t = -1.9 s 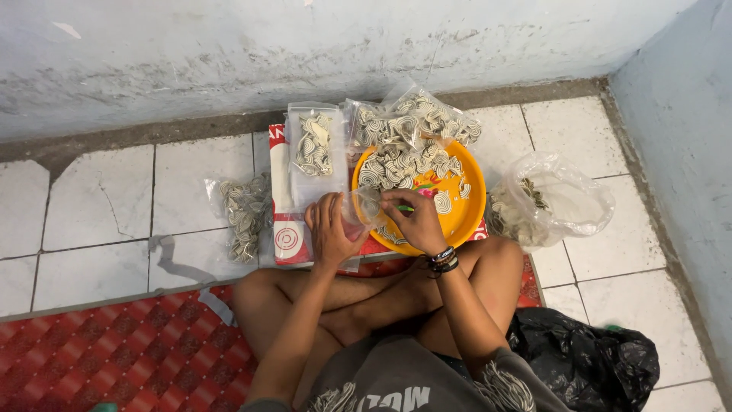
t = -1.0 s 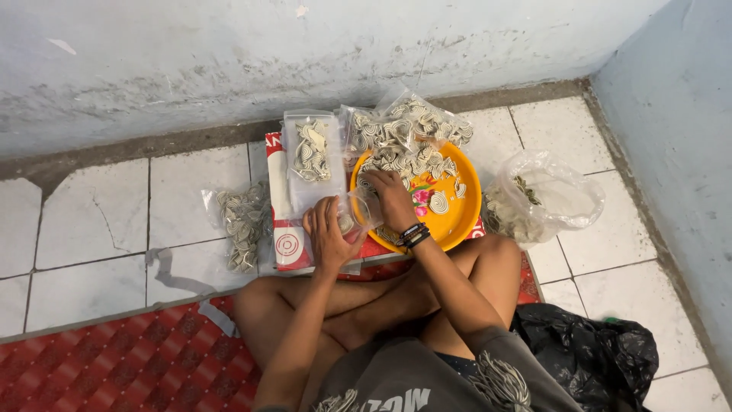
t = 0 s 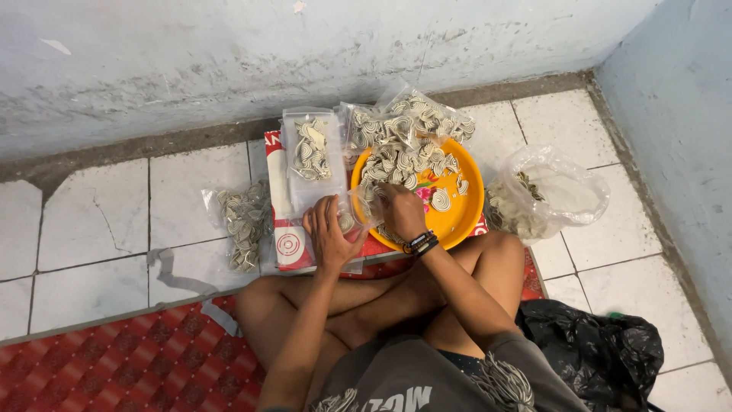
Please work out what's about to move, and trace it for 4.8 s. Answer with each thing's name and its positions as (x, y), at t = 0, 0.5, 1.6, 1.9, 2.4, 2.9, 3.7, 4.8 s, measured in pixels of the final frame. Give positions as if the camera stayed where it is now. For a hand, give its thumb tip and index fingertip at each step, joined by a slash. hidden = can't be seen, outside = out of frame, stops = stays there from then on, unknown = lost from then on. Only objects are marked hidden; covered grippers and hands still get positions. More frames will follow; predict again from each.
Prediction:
few striped spiral crackers: hidden hidden hidden (386, 203) (404, 197) (388, 190) (368, 204) hidden
right hand: (378, 201)/(379, 185) (389, 205)/(392, 189) (376, 209)/(378, 193) (384, 213)/(387, 196) (402, 202)/(411, 186) (384, 200)/(390, 187) (380, 207)/(381, 195) (413, 224)/(416, 212)

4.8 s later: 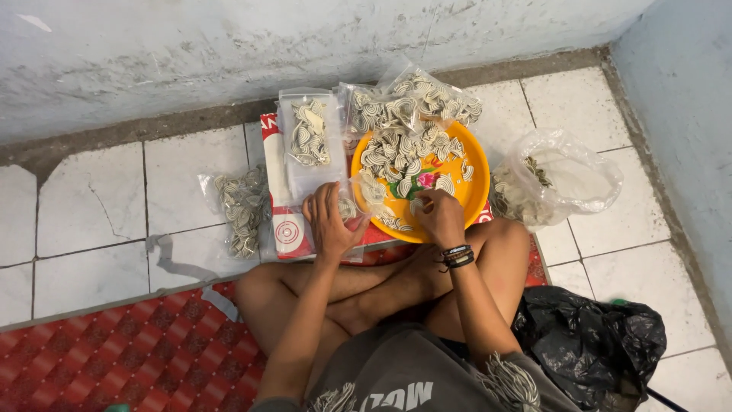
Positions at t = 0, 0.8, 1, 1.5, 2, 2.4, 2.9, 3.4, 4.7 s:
few striped spiral crackers: (417, 205) (391, 198) (386, 196) (382, 199) (379, 203) (408, 187) (378, 183) (360, 200) hidden
right hand: (414, 211)/(417, 198) (390, 203)/(395, 194) (384, 200)/(389, 191) (374, 199)/(379, 187) (377, 212)/(378, 195) (398, 193)/(408, 182) (377, 186)/(382, 176) (375, 193)/(372, 192) (371, 206)/(374, 195)

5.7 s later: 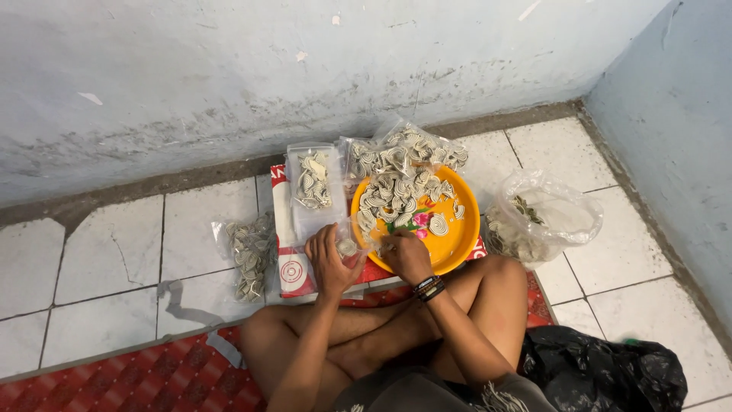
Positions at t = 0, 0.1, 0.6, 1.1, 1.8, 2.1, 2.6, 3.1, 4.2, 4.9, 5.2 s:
few striped spiral crackers: hidden hidden hidden (384, 247) (380, 227) (373, 239) hidden hidden hidden hidden hidden
right hand: (385, 255)/(385, 243) (382, 252)/(382, 245) (381, 253)/(383, 234) (387, 257)/(386, 246) (376, 234)/(380, 217) (382, 235)/(381, 223) (430, 254)/(430, 237) (430, 252)/(426, 247) (435, 203)/(435, 183) (437, 203)/(435, 199) (444, 201)/(443, 195)

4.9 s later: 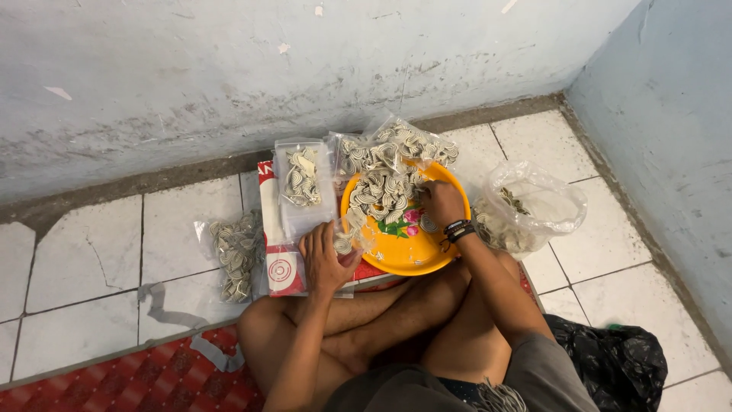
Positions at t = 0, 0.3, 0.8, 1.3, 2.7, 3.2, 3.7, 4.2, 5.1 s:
few striped spiral crackers: hidden hidden hidden hidden hidden hidden (401, 220) (368, 221) (358, 227)
right hand: (425, 194)/(423, 189) (432, 191)/(431, 186) (412, 201)/(419, 197) (414, 216)/(414, 202) (407, 220)/(404, 204) (410, 228)/(409, 225) (395, 230)/(393, 220) (370, 230)/(364, 211) (368, 229)/(368, 220)

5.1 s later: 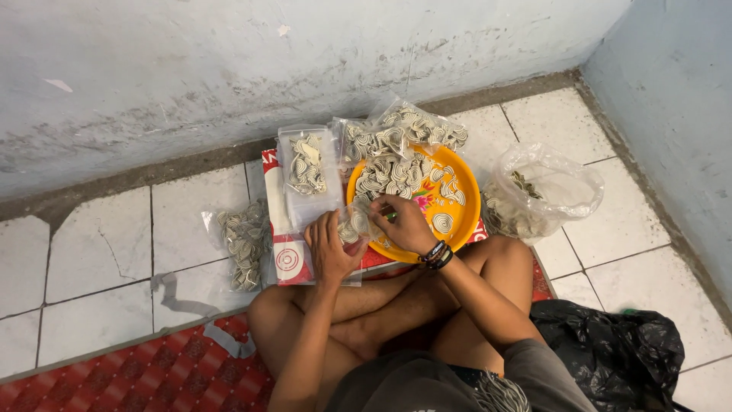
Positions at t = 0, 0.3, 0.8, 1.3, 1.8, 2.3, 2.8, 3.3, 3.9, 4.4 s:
few striped spiral crackers: (364, 215) (354, 226) hidden hidden hidden hidden hidden hidden hidden hidden
right hand: (374, 217)/(374, 208) (365, 213)/(364, 219) (353, 218)/(365, 247) (346, 233)/(359, 255) (429, 179)/(433, 173) (425, 176)/(428, 160) (426, 193)/(425, 185) (424, 201)/(430, 188) (413, 204)/(416, 193) (418, 211)/(418, 203)

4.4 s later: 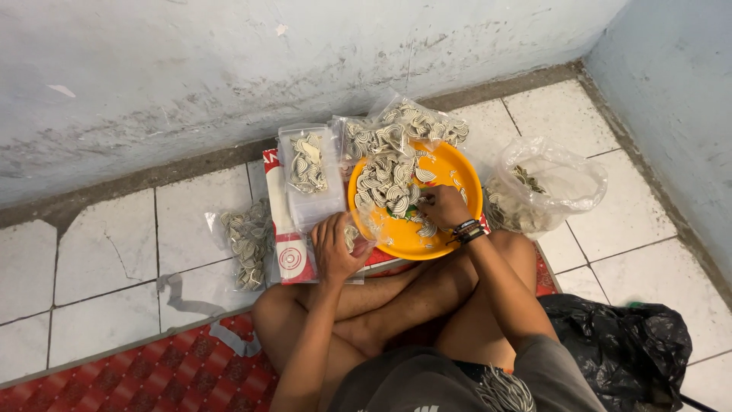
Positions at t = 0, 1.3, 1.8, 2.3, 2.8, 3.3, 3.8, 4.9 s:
right hand: (421, 207)/(420, 199) (418, 197)/(417, 184) (422, 223)/(418, 203) (434, 213)/(428, 209) (415, 242)/(413, 235) (416, 221)/(409, 216) (407, 238)/(402, 229) (411, 243)/(414, 235)

